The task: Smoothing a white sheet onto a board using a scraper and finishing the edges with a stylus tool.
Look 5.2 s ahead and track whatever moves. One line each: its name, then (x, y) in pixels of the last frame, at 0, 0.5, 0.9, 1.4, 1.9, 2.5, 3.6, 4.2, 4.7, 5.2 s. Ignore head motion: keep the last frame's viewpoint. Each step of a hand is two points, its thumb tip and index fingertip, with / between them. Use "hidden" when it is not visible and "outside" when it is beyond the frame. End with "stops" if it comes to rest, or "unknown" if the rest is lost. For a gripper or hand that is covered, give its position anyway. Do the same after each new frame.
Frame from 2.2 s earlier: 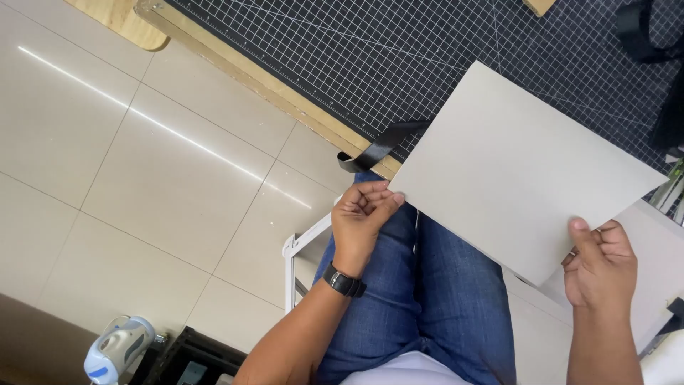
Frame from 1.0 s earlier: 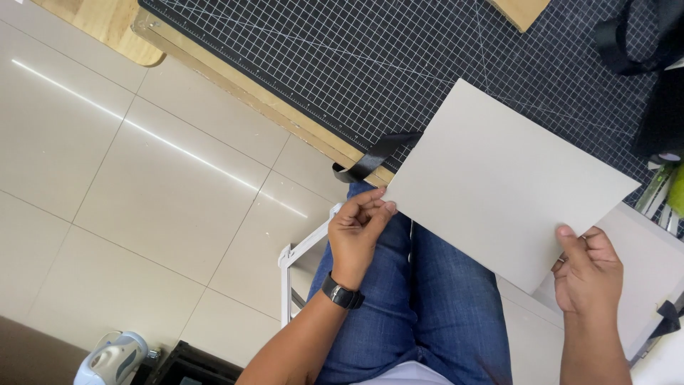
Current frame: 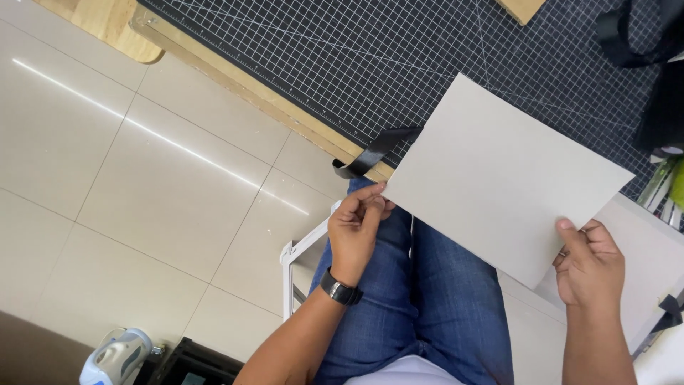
left hand: (379, 198)/(383, 186) (383, 200)/(381, 189) (388, 201)/(382, 189) (394, 198)/(385, 187) (395, 198)/(386, 187) (394, 196)/(385, 188) (393, 198)/(385, 186) (394, 199)/(382, 187) stops
right hand: (562, 220)/(571, 224) (561, 220)/(576, 231) (564, 222)/(573, 226) (533, 257)/(568, 220) (532, 259)/(569, 228) stops

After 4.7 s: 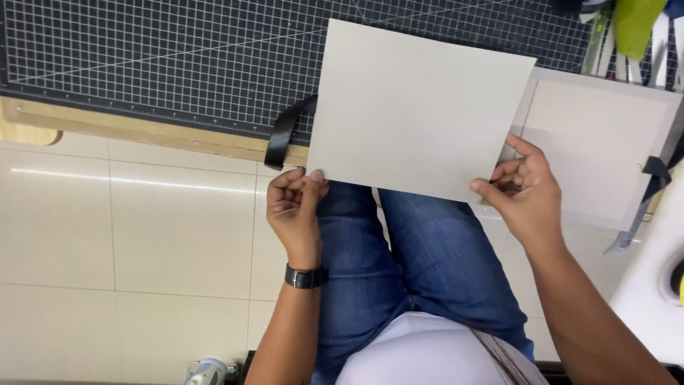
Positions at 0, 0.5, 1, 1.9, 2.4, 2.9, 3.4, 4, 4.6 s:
left hand: (315, 177)/(300, 173) (316, 176)/(297, 174) (328, 112)/(312, 81) (339, 73)/(319, 44) (339, 60)/(322, 33) (337, 44)/(324, 4) (392, 51)/(405, 31) (451, 72)/(466, 48) (515, 97)/(524, 51)
right hand: (473, 184)/(508, 138) (474, 185)/(509, 137) (472, 187)/(506, 138) (472, 186)/(511, 133) (473, 188)/(510, 128) (474, 185)/(510, 127) (472, 185)/(506, 134) (474, 186)/(511, 133) (497, 194)/(537, 141)

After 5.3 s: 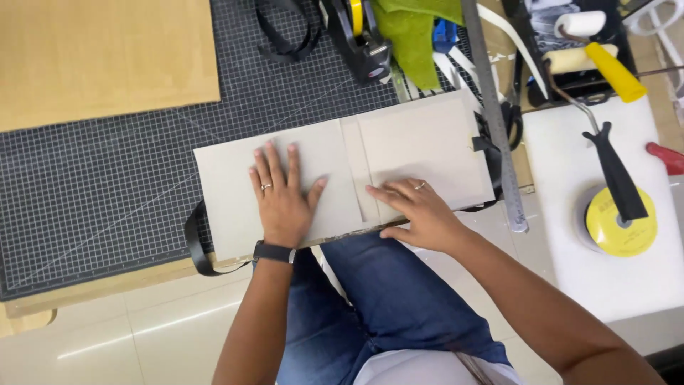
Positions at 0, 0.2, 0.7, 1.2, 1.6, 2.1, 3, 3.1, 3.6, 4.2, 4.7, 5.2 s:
folding cover board with black ribbons: (406, 158) (406, 158) (406, 158) (406, 158) (406, 158) (406, 158) (406, 158) (408, 159) (386, 139) (383, 162) (364, 168) (364, 168)
green cloth: (411, 24) (411, 24) (411, 24) (411, 24) outside outside outside stops
long metal ruler: (488, 96) (488, 96) (488, 96) (488, 96) (488, 96) (488, 96) (488, 96) (499, 102) (520, 96) (491, 100) stops
red plastic scraper: hidden hidden hidden hidden hidden hidden hidden hidden (462, 134) (462, 124) (326, 157) (278, 175)
left hand: (327, 181)/(293, 146) (344, 199)/(317, 164) (382, 272)/(373, 230) (312, 269)/(322, 268) (302, 274)/(313, 279) (304, 258)/(312, 283) (452, 245)/(449, 194) (445, 224)/(456, 169) (398, 192)/(390, 166) (413, 215)/(411, 187) (274, 199)/(242, 175) (271, 206)/(237, 182)
right hand: (380, 234)/(368, 190) (438, 179)/(449, 152) (610, 198)/(614, 195) (465, 111)/(474, 92) (422, 11)/(416, 6) (399, 61)/outside (510, 145)/(522, 122) (497, 186)/(515, 155) (521, 185)/(543, 164) (464, 117)/(457, 107) (353, 147)/(341, 132) (308, 175)/(295, 159)

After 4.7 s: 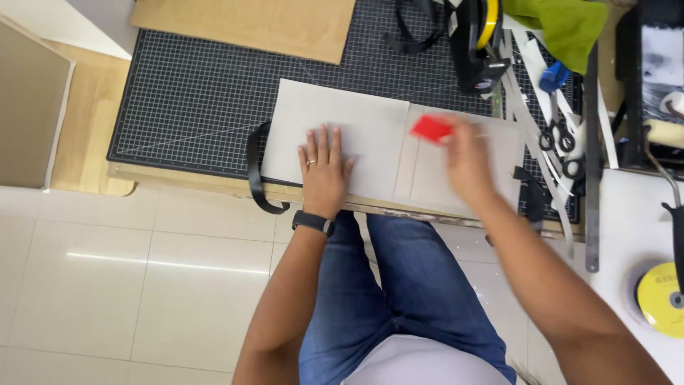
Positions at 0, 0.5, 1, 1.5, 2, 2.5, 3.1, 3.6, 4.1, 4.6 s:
red plastic scraper: (432, 129) (371, 137) (364, 177) (363, 170) (336, 186) (324, 190) (270, 175) (266, 171) (261, 167) (257, 164)
left hand: (353, 160)/(337, 129) (351, 164)/(332, 132) (351, 165)/(333, 134) (352, 166)/(336, 136) (303, 169)/(310, 155) (295, 155)/(306, 155) (284, 119)/(305, 116) (289, 116)/(309, 105) (286, 110)/(308, 107) (287, 100)/(303, 97)
right hand: (448, 135)/(442, 119) (388, 152)/(382, 134) (385, 192)/(375, 175) (381, 177)/(374, 167) (355, 183)/(349, 179) (343, 185)/(336, 182) (299, 160)/(283, 167) (286, 154)/(270, 152) (294, 161)/(282, 159) (282, 167)/(281, 164)

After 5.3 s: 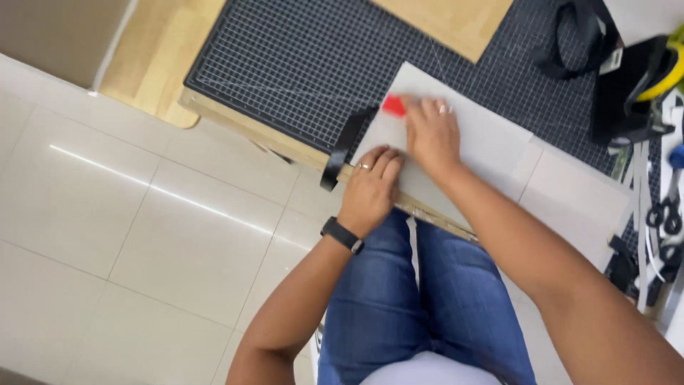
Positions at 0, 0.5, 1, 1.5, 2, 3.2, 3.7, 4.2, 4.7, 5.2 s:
red plastic scraper: (395, 106) (406, 74) (402, 107) (433, 110) (500, 91) (523, 130) (542, 129) (492, 163) (491, 166) (474, 221)
left hand: (396, 173)/(403, 159) (396, 173)/(401, 159) (394, 176)/(405, 158) (398, 177)/(409, 158) (403, 174)/(412, 156) (451, 169)/(447, 143) (452, 168)/(447, 143) (455, 163)/(457, 140) (444, 170)/(454, 143) (445, 170)/(453, 141)
right hand: (404, 119)/(405, 106) (417, 88)/(414, 62) (412, 125)/(410, 116) (446, 130)/(443, 110) (508, 108)/(513, 83) (528, 149)/(534, 122) (543, 144)/(553, 118) (500, 176)/(500, 157) (498, 178)/(497, 162) (490, 222)/(478, 214)

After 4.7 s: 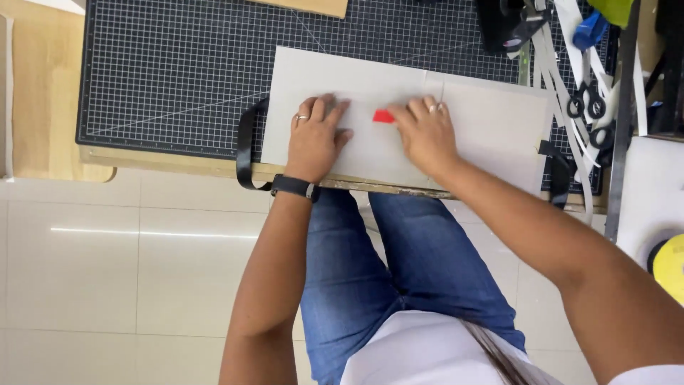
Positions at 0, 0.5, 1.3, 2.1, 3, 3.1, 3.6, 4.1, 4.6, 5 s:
red plastic scraper: (385, 115) (381, 176) (389, 179) (383, 96) (353, 54) (387, 93) (390, 83) (288, 61) (274, 55) (366, 89)
left hand: (349, 135)/(347, 105) (348, 134)/(345, 104) (348, 134)/(344, 107) (343, 137)/(341, 111) (353, 142)/(355, 117) (388, 138)/(390, 114) (396, 144)/(396, 117) (398, 148)/(393, 117) (395, 142)/(393, 117) (391, 143)/(390, 115)
right hand: (396, 124)/(388, 109) (394, 172)/(385, 168) (405, 175)/(394, 172) (394, 110)/(394, 98) (362, 52)/(355, 44) (395, 83)/(390, 82) (395, 73)/(391, 71) (299, 40)/(287, 49) (278, 43)/(275, 40) (369, 83)/(368, 80)

